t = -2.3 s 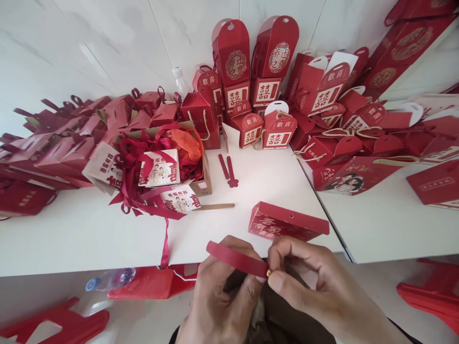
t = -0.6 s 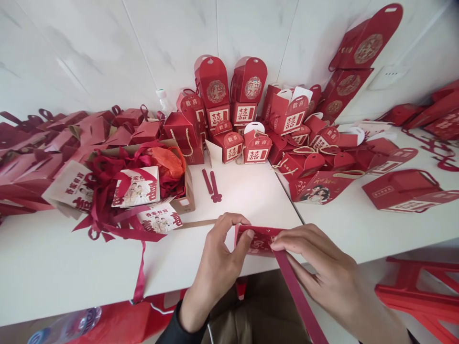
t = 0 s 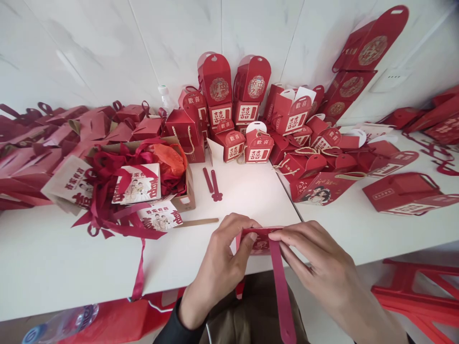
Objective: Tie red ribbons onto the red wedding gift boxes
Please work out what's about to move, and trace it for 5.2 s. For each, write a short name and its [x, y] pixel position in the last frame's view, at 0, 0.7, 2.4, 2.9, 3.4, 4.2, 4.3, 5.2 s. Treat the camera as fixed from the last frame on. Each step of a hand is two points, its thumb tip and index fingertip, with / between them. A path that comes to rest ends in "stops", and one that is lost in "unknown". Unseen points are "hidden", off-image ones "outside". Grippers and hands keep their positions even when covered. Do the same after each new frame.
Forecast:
red gift box with gold lettering: [257, 242] [258, 242] [280, 239] [278, 239] [283, 240] [268, 241] stops
dark red ribbon strap: [282, 290] [282, 284] [266, 218] [265, 219] [270, 224] [294, 253] [295, 257] [298, 257]
left hand: [255, 233]/[264, 233] [266, 237]/[269, 237] [270, 237]/[266, 236] [269, 239]/[267, 235] [275, 246]/[271, 244] [278, 268]/[281, 263] stops

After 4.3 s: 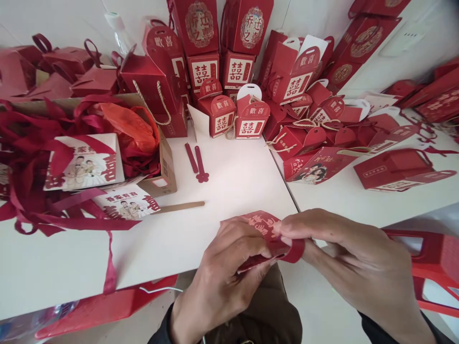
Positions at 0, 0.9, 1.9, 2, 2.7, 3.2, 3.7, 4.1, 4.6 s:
red gift box with gold lettering: [261, 232] [263, 232] [255, 231] [255, 232] [270, 232] [260, 231] [252, 237] [248, 235] [249, 233]
dark red ribbon strap: [294, 251] [297, 251] [295, 251] [295, 252] [280, 235] [291, 259] [291, 286] [290, 288] [290, 284]
left hand: [270, 262]/[276, 258] [271, 260]/[277, 256] [270, 257]/[271, 255] [269, 256]/[271, 254] [257, 241]/[263, 237] [260, 253]/[271, 253] [261, 276]/[270, 274] [263, 282]/[270, 275] [260, 279]/[271, 273]
right hand: [294, 238]/[282, 236] [294, 240]/[284, 233] [290, 241]/[283, 234] [289, 241]/[282, 233] [339, 230]/[334, 226] [297, 313]/[312, 328] [290, 286]/[283, 257] [276, 275]/[272, 265] [277, 270]/[273, 266]

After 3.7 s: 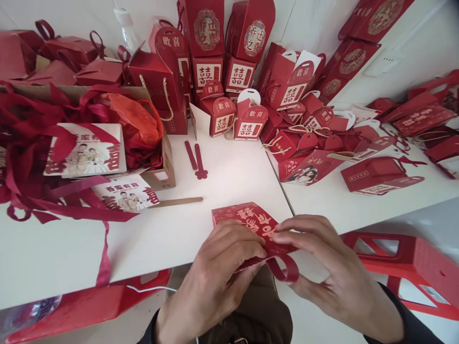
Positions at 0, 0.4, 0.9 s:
right hand: [285, 270]/[279, 244] [272, 261]/[269, 252] [273, 257]/[270, 252]

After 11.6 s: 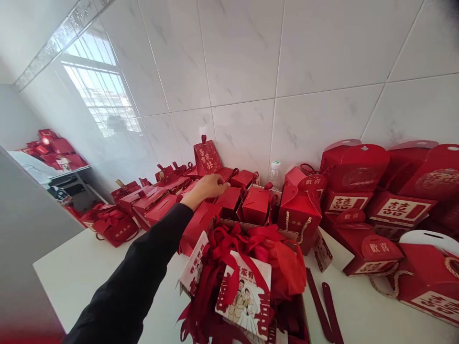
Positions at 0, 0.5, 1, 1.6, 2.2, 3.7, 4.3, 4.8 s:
flat white printed wedding box: [244, 291] [244, 291] [244, 291] [244, 291] [244, 291] [244, 291] [244, 291] [257, 294]
left hand: [228, 184]/[222, 185] [197, 172]/[200, 170] outside/[174, 341] outside outside outside outside [241, 321]/[232, 290]

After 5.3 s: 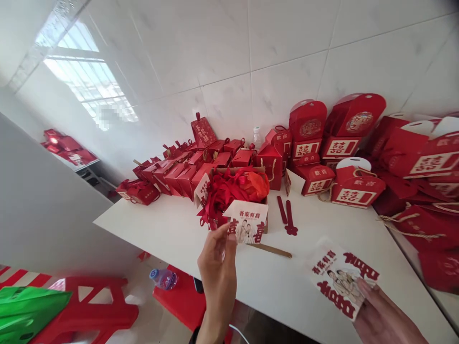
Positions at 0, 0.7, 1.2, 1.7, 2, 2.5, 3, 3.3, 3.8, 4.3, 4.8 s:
flat white printed wedding box: [340, 278] [348, 262] [331, 265] [291, 258] [287, 257] [281, 259] [273, 274] [268, 284] [167, 182] [198, 177] [199, 177]
flat white printed wedding box: [246, 223] [315, 270] [305, 263] [262, 258] [261, 257] [290, 295] [276, 300] [273, 288] [168, 181] [198, 177] [198, 176]
left hand: [233, 232]/[229, 224] [299, 280]/[289, 280] [268, 264]/[260, 247] [249, 249]/[252, 246] [249, 254]/[245, 245] [265, 284]/[271, 252] [251, 295]/[271, 272] [255, 293]/[264, 262] [168, 183]/[167, 175] [202, 175]/[197, 177] [199, 178]/[194, 174]
right hand: [361, 276]/[342, 270] [338, 265]/[336, 256] [311, 273]/[309, 263] [290, 259]/[295, 254] [292, 256]/[292, 249] [297, 267]/[291, 268] unknown

